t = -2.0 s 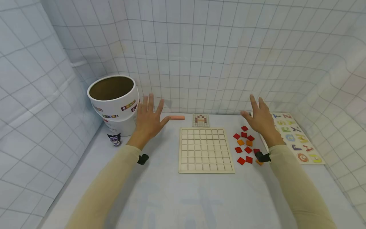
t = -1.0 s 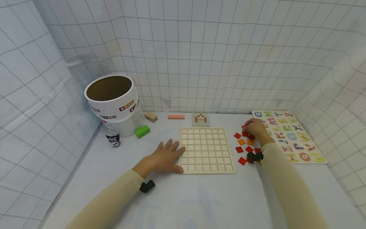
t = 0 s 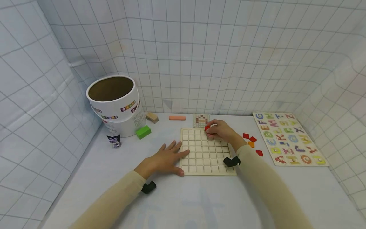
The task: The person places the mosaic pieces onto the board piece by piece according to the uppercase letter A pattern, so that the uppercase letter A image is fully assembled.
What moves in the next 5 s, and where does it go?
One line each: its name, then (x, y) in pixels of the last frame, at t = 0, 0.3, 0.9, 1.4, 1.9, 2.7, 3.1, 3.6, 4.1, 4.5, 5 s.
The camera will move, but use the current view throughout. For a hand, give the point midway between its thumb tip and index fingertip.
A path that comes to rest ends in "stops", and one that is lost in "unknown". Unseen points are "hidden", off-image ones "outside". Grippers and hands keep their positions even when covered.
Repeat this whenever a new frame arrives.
red square mosaic tile: (246, 135) (246, 135) (246, 135) (246, 135) (246, 135) (247, 130) (240, 124) (216, 131) (210, 137) stops
right hand: (201, 127) (196, 132) (208, 125) (244, 126) (240, 135) (238, 129) (233, 124) (210, 130) (205, 137) (205, 137) (231, 129)

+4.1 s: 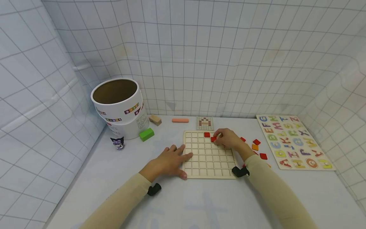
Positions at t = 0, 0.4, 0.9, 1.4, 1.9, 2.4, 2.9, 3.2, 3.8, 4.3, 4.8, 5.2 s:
red square mosaic tile: (243, 139) (243, 139) (243, 139) (241, 139) (241, 139) (242, 134) (224, 144) (221, 145) stops
right hand: (208, 140) (208, 140) (234, 131) (236, 139) (235, 139) (234, 135) (218, 143) (216, 145) (218, 142) (251, 137) (247, 140) (249, 136)

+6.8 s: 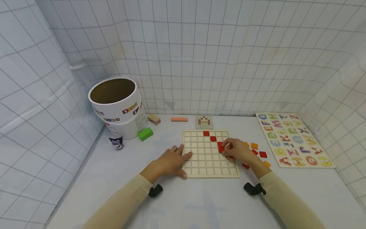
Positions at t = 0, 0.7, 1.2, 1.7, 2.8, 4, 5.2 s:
red square mosaic tile: (243, 153) (243, 153) (243, 153) (243, 152) (223, 155) stops
red square mosaic tile: (263, 155) (263, 155) (263, 155) (263, 155) (263, 155) (262, 153) (220, 135)
right hand: (216, 150) (247, 144) (238, 150) (236, 153) (217, 155) (255, 152) (213, 135)

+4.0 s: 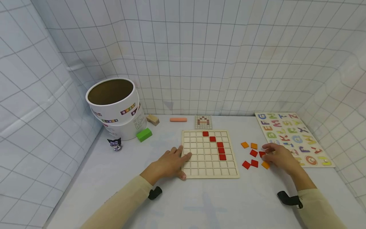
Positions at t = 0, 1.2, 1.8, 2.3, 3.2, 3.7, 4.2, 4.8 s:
red square mosaic tile: (262, 154) (219, 135) (200, 139) stops
red square mosaic tile: (246, 165) (246, 165) (246, 165) (246, 165) (246, 165) (247, 163) (247, 161) (220, 140)
right hand: (255, 153) (213, 136) (194, 139) (201, 135) (237, 161) (238, 164) (238, 162) (213, 141)

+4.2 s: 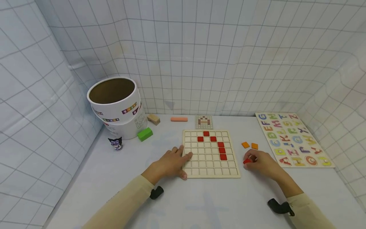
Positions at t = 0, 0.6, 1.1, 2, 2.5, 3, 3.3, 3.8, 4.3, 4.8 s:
red square mosaic tile: (248, 161) (220, 140) (194, 145) stops
red square mosaic tile: (255, 164) (255, 164) (255, 164) (255, 164) (254, 163) (255, 165) (255, 161) (239, 149) (208, 145) (195, 150)
right hand: (238, 162) (214, 140) (188, 145) (223, 149) (245, 162) (246, 166) (245, 163) (231, 150) (201, 144) (189, 150)

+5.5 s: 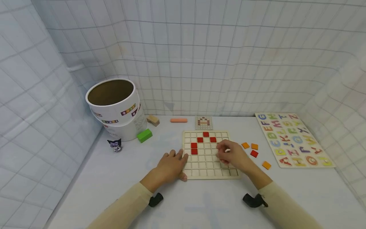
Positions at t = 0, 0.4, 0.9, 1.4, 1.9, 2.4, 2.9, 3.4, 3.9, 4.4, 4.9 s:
red square mosaic tile: (254, 153) (254, 153) (253, 155) (252, 155) (251, 154) (227, 148) (195, 158) stops
right hand: (211, 151) (250, 152) (246, 155) (246, 156) (244, 154) (221, 148) (191, 158) (192, 153) (242, 130) (247, 142) (248, 147)

